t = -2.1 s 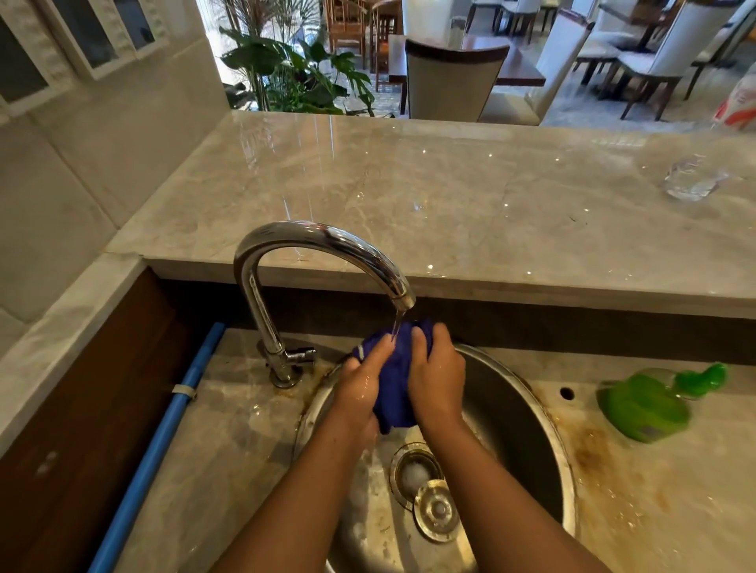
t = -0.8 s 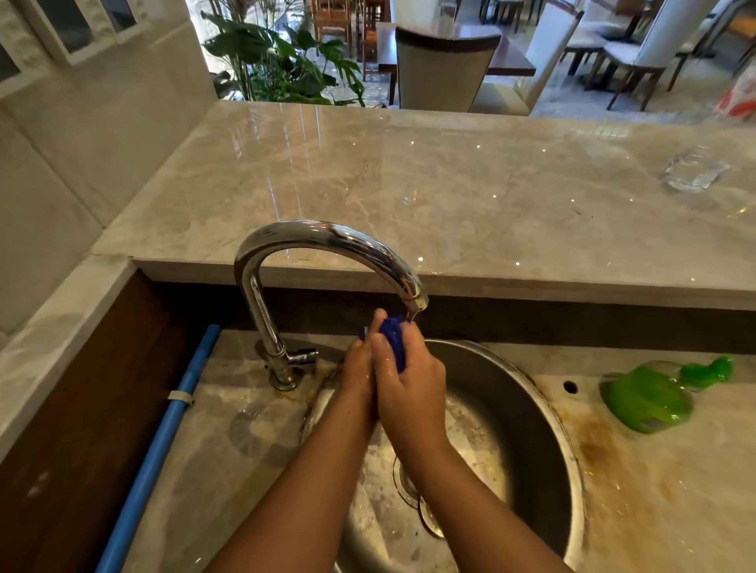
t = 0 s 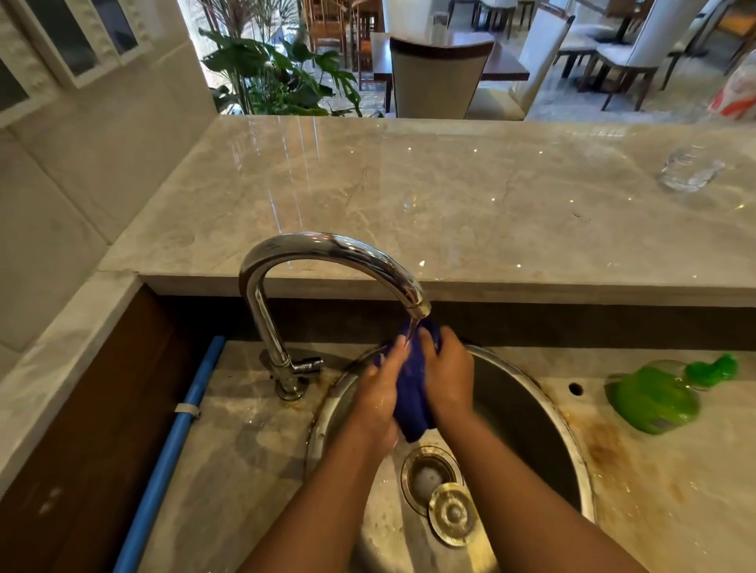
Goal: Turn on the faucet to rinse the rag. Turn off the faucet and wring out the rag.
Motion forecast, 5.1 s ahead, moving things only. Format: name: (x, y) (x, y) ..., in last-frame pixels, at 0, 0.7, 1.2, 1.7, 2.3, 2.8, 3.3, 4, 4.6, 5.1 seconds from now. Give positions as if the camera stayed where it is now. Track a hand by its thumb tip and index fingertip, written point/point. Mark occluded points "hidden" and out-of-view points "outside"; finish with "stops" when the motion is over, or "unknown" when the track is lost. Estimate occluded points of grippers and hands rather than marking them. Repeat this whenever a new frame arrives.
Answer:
dark blue rag: (412, 380) (407, 388) (406, 399) (403, 393) (407, 381) (409, 384) (356, 437) (305, 468) (325, 459) (421, 447)
left hand: (410, 347)/(416, 350) (405, 365)/(404, 357) (386, 370)/(421, 383) (395, 370)/(395, 359) (393, 375)/(397, 359) (389, 353)/(391, 346) (331, 411)/(343, 397) (272, 445)/(299, 426) (304, 440)/(315, 411) (395, 448)/(403, 412)
right hand: (424, 327)/(421, 339) (427, 334)/(418, 349) (417, 339)/(402, 342) (421, 353)/(416, 353) (428, 324)/(431, 313) (437, 334)/(435, 333) (355, 367)/(347, 354) (324, 360)/(312, 360) (349, 363)/(322, 400) (448, 419)/(443, 408)

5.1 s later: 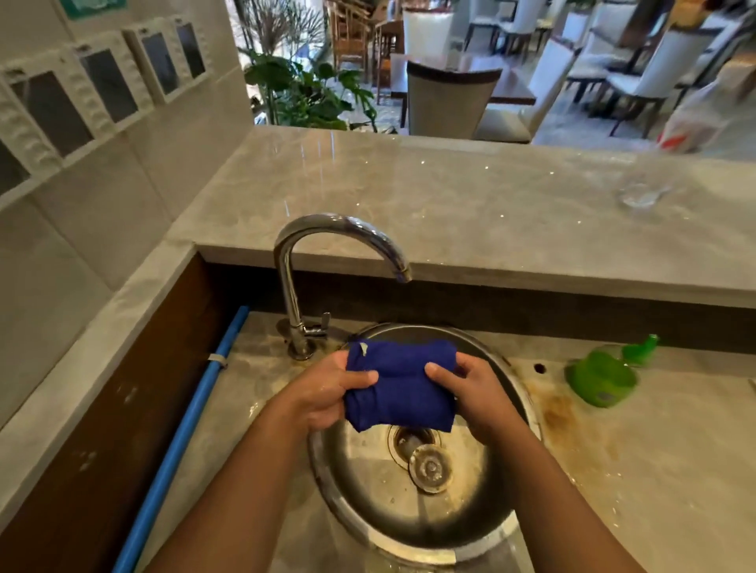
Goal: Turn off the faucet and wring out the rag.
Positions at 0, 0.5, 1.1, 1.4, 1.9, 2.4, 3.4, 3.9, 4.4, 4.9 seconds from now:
dark blue rag: (402, 384) (420, 367) (433, 359) (426, 357) (419, 363) (429, 372) (448, 319) (435, 323) (443, 334) (439, 338)
left hand: (381, 380)/(389, 357) (391, 360)/(396, 335) (381, 347)/(396, 346) (400, 340)/(395, 352) (415, 340)/(433, 293) (405, 317)/(405, 311) (480, 265)/(496, 263) (451, 280)/(473, 289) (462, 283)/(469, 295) (455, 283)/(463, 298)
right hand: (423, 365)/(421, 360) (452, 354)/(437, 338) (479, 353)/(470, 346) (470, 331)/(468, 362) (437, 387)/(428, 342) (418, 374)/(403, 363) (423, 331)/(399, 318) (429, 352)/(437, 373) (427, 355)/(447, 361) (422, 356)/(441, 359)

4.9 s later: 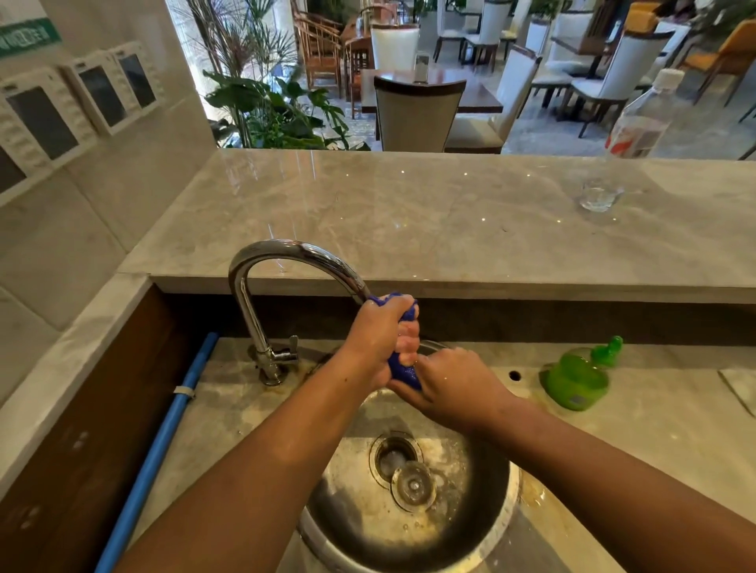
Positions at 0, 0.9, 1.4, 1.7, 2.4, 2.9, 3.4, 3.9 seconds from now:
dark blue rag: (399, 358) (399, 363) (388, 393) (374, 418) (343, 443) (352, 458) (354, 458) (345, 473)
left hand: (412, 301)/(418, 317) (412, 309)/(419, 323) (377, 340)/(392, 341) (373, 387)/(378, 358) (342, 428)/(350, 399) (333, 446)/(343, 412) (338, 455)/(348, 425) (305, 456)/(324, 415)
right hand: (382, 378)/(405, 378) (384, 387)/(406, 379) (382, 435)/(396, 402) (375, 431)/(385, 420) (355, 443)/(362, 433) (380, 430)/(371, 441) (372, 435)/(388, 405) (387, 429)/(384, 437)

